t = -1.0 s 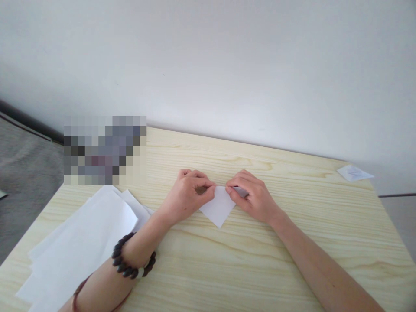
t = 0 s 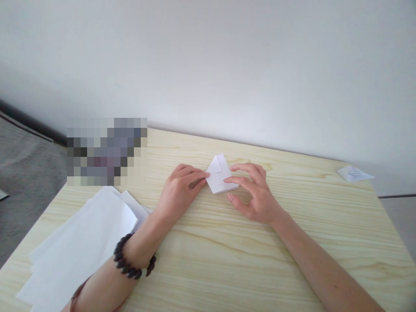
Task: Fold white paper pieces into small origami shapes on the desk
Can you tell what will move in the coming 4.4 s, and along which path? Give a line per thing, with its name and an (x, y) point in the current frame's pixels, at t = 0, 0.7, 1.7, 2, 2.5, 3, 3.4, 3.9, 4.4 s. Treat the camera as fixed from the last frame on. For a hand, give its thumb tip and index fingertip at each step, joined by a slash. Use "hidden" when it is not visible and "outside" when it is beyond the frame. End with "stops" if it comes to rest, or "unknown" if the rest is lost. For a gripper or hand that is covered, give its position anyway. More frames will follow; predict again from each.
left hand: (206, 180)/(212, 177) (216, 191)/(222, 184) (215, 195)/(223, 184) (216, 196)/(222, 186) (216, 197)/(227, 186) stops
right hand: (228, 196)/(225, 184) (236, 177)/(233, 175) (235, 176)/(235, 178) (235, 175)/(236, 178) (235, 175)/(237, 178) (234, 174)/(237, 178) (234, 174)/(239, 171) (239, 177)/(239, 166) (238, 177)/(242, 166)

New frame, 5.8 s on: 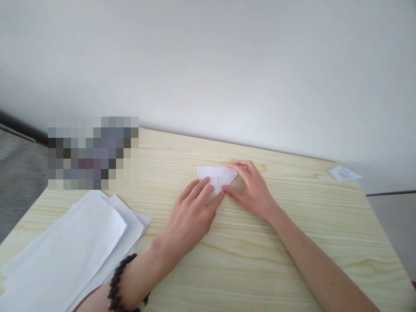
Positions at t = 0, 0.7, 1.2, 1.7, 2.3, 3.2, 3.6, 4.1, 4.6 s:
white folded origami paper: (217, 178) (218, 178) (218, 183) (218, 186) (218, 189) (219, 196) (218, 192) stops
left hand: (215, 203)/(224, 193) (214, 204)/(221, 198) (211, 192)/(213, 183) (211, 193)/(211, 175) (211, 192)/(213, 180) (213, 190)/(213, 189) (212, 189)/(211, 186) (212, 189)/(213, 185) (201, 192)/(214, 187)
right hand: (224, 186)/(226, 166) (236, 178)/(228, 158) (223, 188)/(223, 173) (221, 192)/(223, 176) (222, 196)/(223, 183) (221, 191)/(224, 189) (216, 209)/(220, 182) (221, 195)/(222, 184) (228, 190)/(223, 188)

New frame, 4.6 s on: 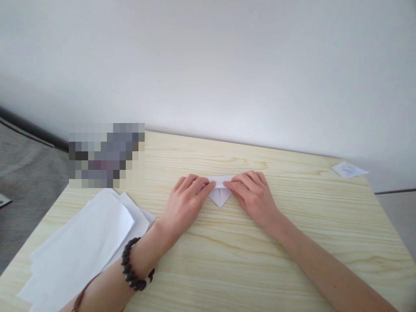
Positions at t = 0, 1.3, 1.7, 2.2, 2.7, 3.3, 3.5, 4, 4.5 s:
white folded origami paper: (220, 189) (220, 187) (220, 188) (219, 189) (219, 192) (219, 179) (218, 178) (219, 184) (223, 180)
left hand: (204, 188)/(216, 184) (208, 201)/(220, 184) (202, 206)/(209, 190) (206, 203)/(207, 190) (205, 205)/(206, 191) (211, 184)/(207, 167) (209, 183)/(210, 169) (210, 186)/(211, 172) (222, 187)/(217, 180)
right hand: (230, 187)/(225, 185) (243, 194)/(234, 188) (244, 195)/(234, 188) (240, 194)/(232, 188) (241, 197)/(224, 189) (227, 182)/(228, 171) (225, 182)/(224, 167) (228, 183)/(227, 172) (231, 189)/(237, 182)

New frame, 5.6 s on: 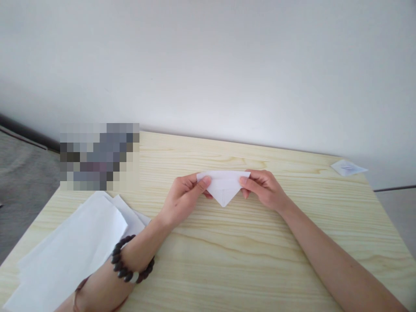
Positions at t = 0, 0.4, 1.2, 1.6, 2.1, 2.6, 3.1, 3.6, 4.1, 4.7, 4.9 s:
white folded origami paper: (224, 185) (221, 180) (219, 179) (217, 176) (214, 175) (217, 175) stops
left hand: (214, 179)/(216, 193) (212, 179)/(209, 176) (205, 186)/(215, 184) (206, 184)/(211, 182) (201, 181)/(207, 178) (205, 182)/(207, 181) (203, 179)/(207, 175) (203, 178)/(206, 176) (201, 179)/(203, 175) (213, 191)/(223, 185) (206, 191)/(218, 185)
right hand: (239, 180)/(245, 196) (237, 178)/(239, 186) (233, 188)/(228, 185) (232, 183)/(227, 179) (235, 183)/(225, 182) (233, 180)/(233, 180) (235, 178)/(229, 174) (236, 177)/(227, 172) (235, 178)/(222, 172) stops

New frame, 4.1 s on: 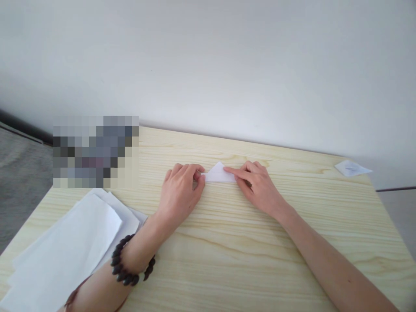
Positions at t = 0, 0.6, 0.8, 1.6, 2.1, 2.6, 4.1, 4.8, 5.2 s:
white folded origami paper: (218, 174) (219, 173) (220, 173) (219, 176) (220, 175) (224, 182) (222, 185) (222, 193) (223, 191)
left hand: (201, 176)/(203, 172) (214, 190)/(224, 183) (207, 189)/(219, 183) (210, 184)/(214, 175) (210, 183)/(215, 175) (213, 186)/(216, 183) (208, 184)/(211, 185) (217, 194)/(220, 195) (214, 192)/(218, 194)
right hand: (237, 176)/(224, 170) (238, 178)/(224, 172) (238, 177)/(224, 171) (228, 186)/(224, 172) (236, 181)/(226, 177) (234, 184)/(232, 183) (239, 187)/(236, 189) (230, 196)/(225, 193) (234, 193)/(228, 193)

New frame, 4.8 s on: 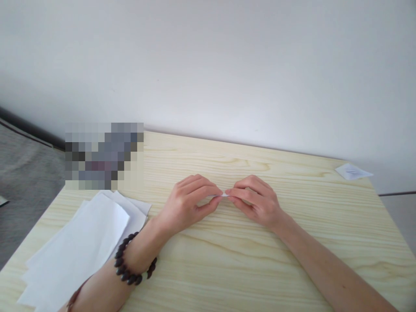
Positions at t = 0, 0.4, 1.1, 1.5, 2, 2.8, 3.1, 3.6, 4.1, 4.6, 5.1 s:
left hand: (219, 196)/(222, 197) (216, 194)/(221, 196) (216, 194)/(219, 197) (209, 187)/(212, 189) (217, 196)/(222, 196) (218, 197)/(222, 198) (218, 197)/(223, 189) (218, 195)/(222, 185) (216, 193)/(222, 185) (216, 195)/(222, 184) (219, 201)/(224, 189)
right hand: (232, 198)/(227, 195) (236, 195)/(230, 195) (231, 198)/(228, 196) (241, 190)/(238, 191) (233, 196)/(229, 195) (232, 198)/(227, 197) (237, 192)/(235, 190) (235, 195)/(234, 185) (238, 191)/(233, 186) (239, 193)/(231, 190) (234, 197)/(232, 190)

